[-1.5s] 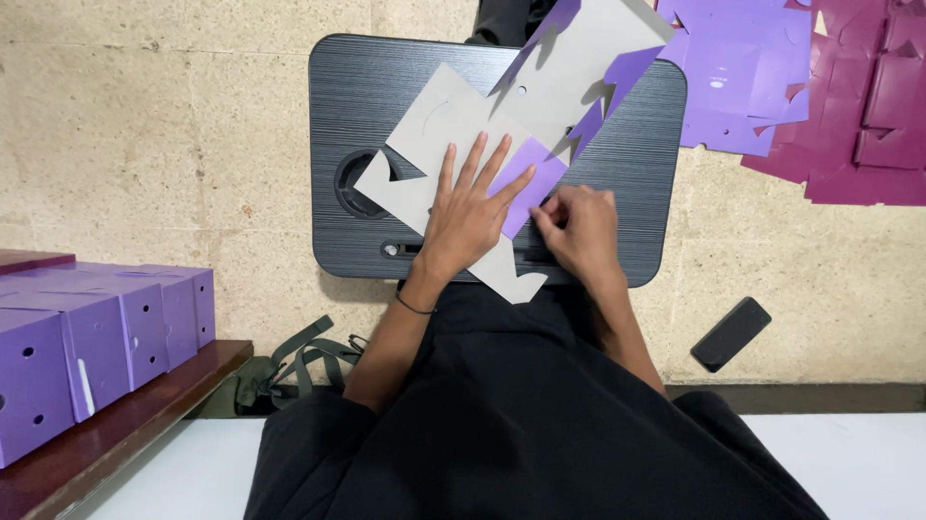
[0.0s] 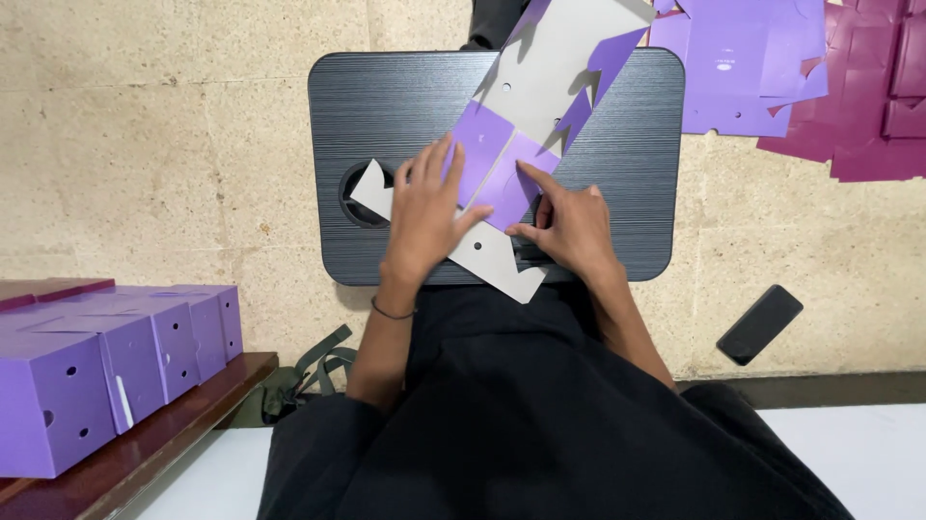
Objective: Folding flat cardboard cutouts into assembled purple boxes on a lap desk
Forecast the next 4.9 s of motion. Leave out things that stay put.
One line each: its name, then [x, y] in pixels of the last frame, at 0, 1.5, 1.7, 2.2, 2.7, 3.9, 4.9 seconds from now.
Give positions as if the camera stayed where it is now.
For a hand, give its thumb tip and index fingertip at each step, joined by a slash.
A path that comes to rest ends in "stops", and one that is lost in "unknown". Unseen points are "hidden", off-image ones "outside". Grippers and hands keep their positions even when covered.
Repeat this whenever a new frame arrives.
purple cardboard box cutout: [514, 144] [589, 161] [589, 161] [590, 160] [592, 159] [585, 112] [576, 126]
left hand: [495, 210]/[465, 149] [534, 226]/[520, 177] [535, 226]/[520, 176] [545, 220]/[520, 177] [538, 225]/[521, 178] [550, 192]/[542, 139] [553, 183]/[537, 133]
right hand: [513, 235]/[521, 165] [525, 191]/[512, 159] [530, 185]/[521, 152] [551, 165]/[542, 131] [567, 152]/[569, 114] [603, 148]/[607, 133] [558, 214]/[578, 228]

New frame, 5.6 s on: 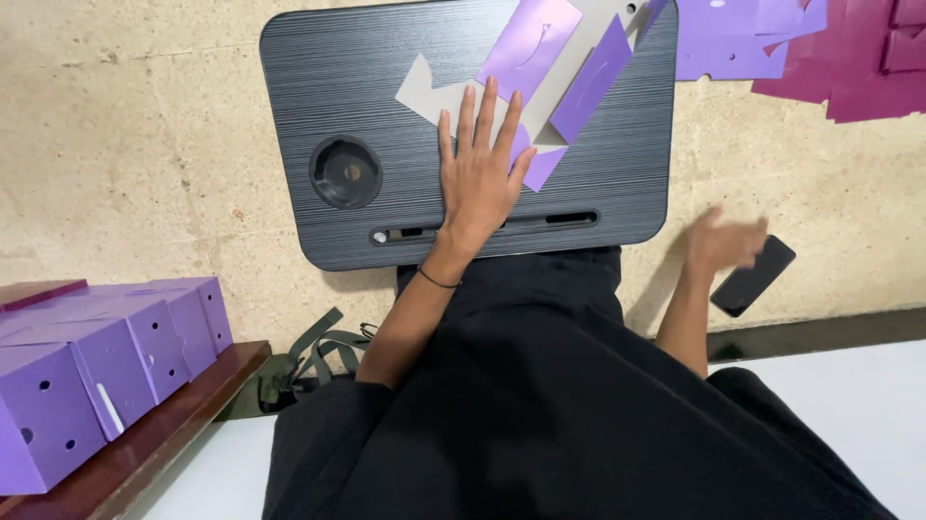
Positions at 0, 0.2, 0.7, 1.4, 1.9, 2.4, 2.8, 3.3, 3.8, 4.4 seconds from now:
purple cardboard box cutout: [557, 79] [554, 81] [553, 79] [542, 104] [515, 112] [491, 93] [421, 76] [408, 159] [411, 163] [403, 166]
left hand: [536, 148]/[518, 93] [534, 148]/[515, 93] [535, 148]/[515, 93] [525, 155]/[524, 98] [505, 192]/[500, 135] [479, 223]/[474, 168] [497, 238]/[510, 191] [509, 230]/[526, 205] [492, 183]/[490, 132] [498, 165]/[496, 113]
right hand: [721, 207]/[768, 221] [728, 235]/[765, 259] [754, 204]/[806, 228] [657, 116]/[686, 96] [511, 135]/[552, 74] [519, 108]/[536, 77] [527, 99]/[474, 39] [516, 158]/[429, 112] [540, 129]/[530, 97] [566, 157]/[573, 150]

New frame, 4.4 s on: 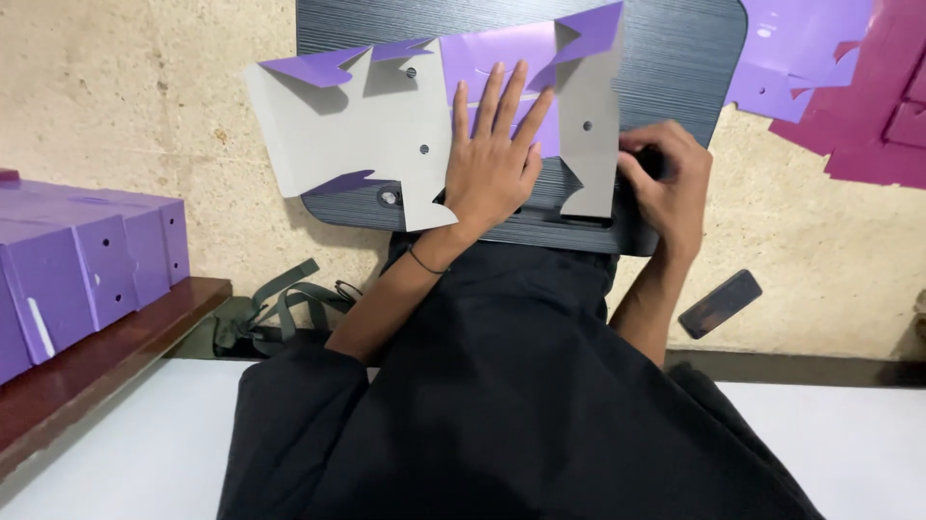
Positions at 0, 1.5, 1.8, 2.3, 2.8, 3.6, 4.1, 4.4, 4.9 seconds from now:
purple cardboard box cutout: [437, 118] [441, 116] [439, 116] [438, 115] [440, 114] [441, 115] [445, 99] [448, 86] [455, 61]
left hand: [537, 143]/[553, 85] [543, 138]/[555, 79] [544, 138]/[557, 79] [545, 137]/[556, 80] [545, 138]/[557, 80] [545, 138]/[557, 81] [541, 245]/[564, 212] [462, 189]/[454, 183] [500, 103]/[474, 93]
right hand: [612, 150]/[622, 144] [589, 123]/[579, 149] [617, 117]/[591, 160] [563, 126]/[593, 154] [604, 121]/[590, 161] [565, 124]/[586, 151] [572, 114]/[593, 146] stops

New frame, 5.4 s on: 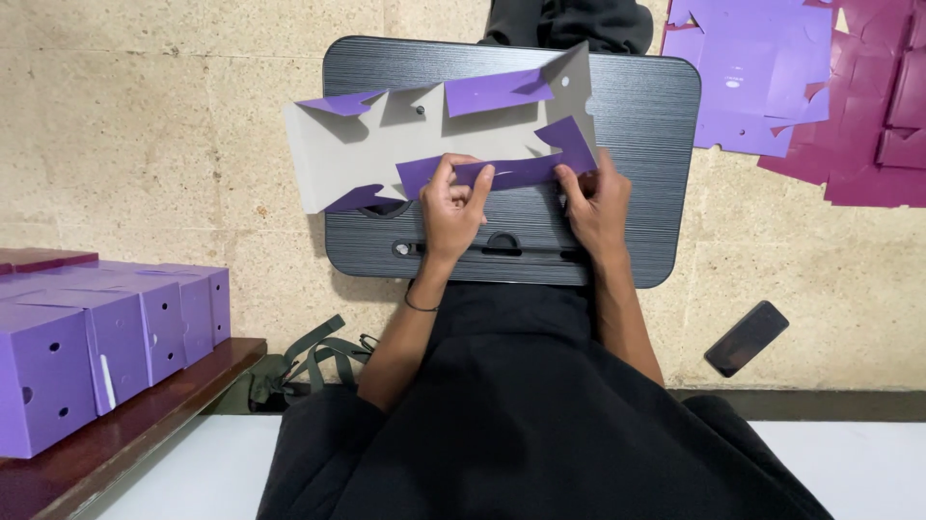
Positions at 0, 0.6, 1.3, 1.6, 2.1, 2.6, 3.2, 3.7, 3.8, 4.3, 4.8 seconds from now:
purple cardboard box cutout: [441, 133] [446, 124] [444, 124] [444, 125] [449, 124] [477, 106] [481, 108] [480, 105] [480, 105] [554, 102] [565, 133]
left hand: [485, 174]/[480, 170] [494, 173]/[478, 176] [481, 170]/[478, 172] [496, 177]/[491, 178] [505, 184]/[504, 181] [457, 180]/[439, 156] [462, 169]/[452, 152] [496, 179]/[498, 168] [498, 179]/[503, 166] [526, 196]/[541, 169] [549, 234]/[519, 193]
right hand: [565, 164]/[581, 169] [591, 162]/[601, 163] [577, 167]/[587, 166] [570, 171]/[565, 173] [557, 177]/[559, 168] [576, 170]/[572, 166] [579, 169]/[575, 168] [565, 180]/[557, 182] [564, 181]/[557, 182] [562, 182]/[558, 175] [631, 161]/[640, 136]

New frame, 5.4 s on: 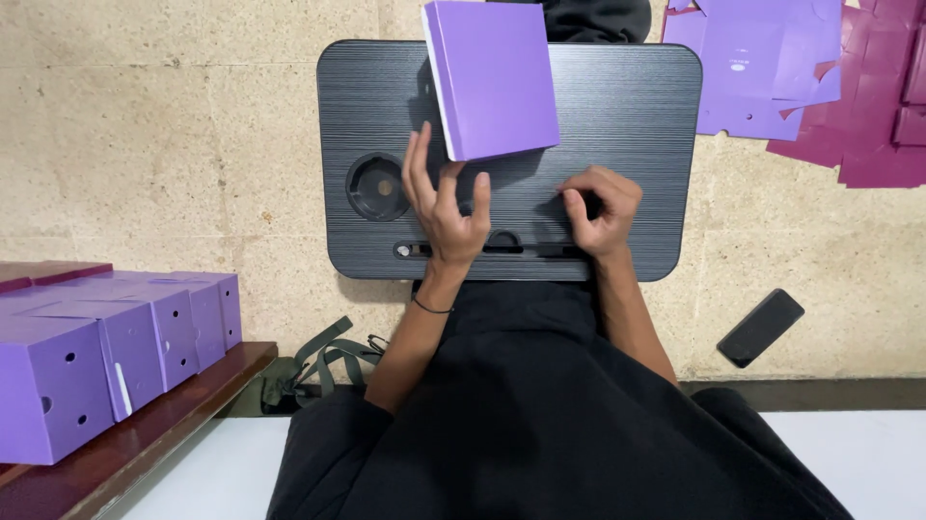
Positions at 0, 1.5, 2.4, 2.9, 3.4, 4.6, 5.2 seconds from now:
purple cardboard box cutout: [492, 82] [517, 92] [532, 107] [567, 111] [595, 101] [583, 87] [561, 120]
left hand: [484, 174]/[470, 163] [537, 165]/[514, 165] [546, 185]/[526, 180] [552, 187]/[546, 186] [551, 184]/[545, 187] [499, 228]/[507, 195] [485, 179]/[485, 132]
right hand: [563, 188]/[556, 190] [557, 180]/[542, 170] [549, 189]/[588, 133] [602, 179]/[635, 145] [716, 143]/[685, 108] [556, 206]/[541, 196] [604, 237]/[622, 196]

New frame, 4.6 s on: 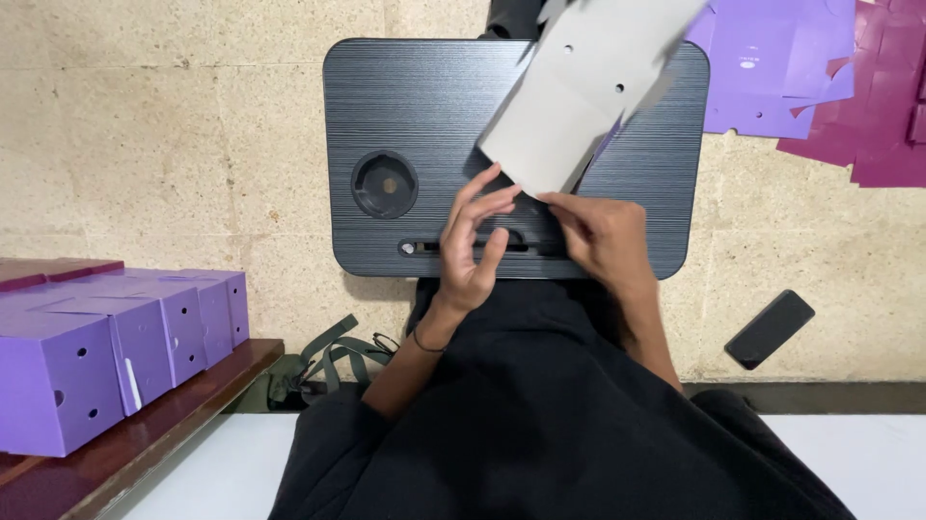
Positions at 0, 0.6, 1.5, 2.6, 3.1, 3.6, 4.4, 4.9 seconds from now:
purple cardboard box cutout: [586, 87] [564, 120] [489, 177] [536, 151] [536, 151] [536, 151] [536, 151] [519, 138]
left hand: [501, 228]/[509, 195] [488, 180]/[487, 132] [514, 226]/[502, 196] outside/[451, 14] unknown
right hand: [559, 206]/[543, 196] [607, 237]/[625, 196] [575, 229]/[584, 248] [660, 167]/[694, 145] [686, 167]/[703, 133] [712, 174]/[694, 136] [707, 208]/[693, 151] [601, 204]/[613, 205]

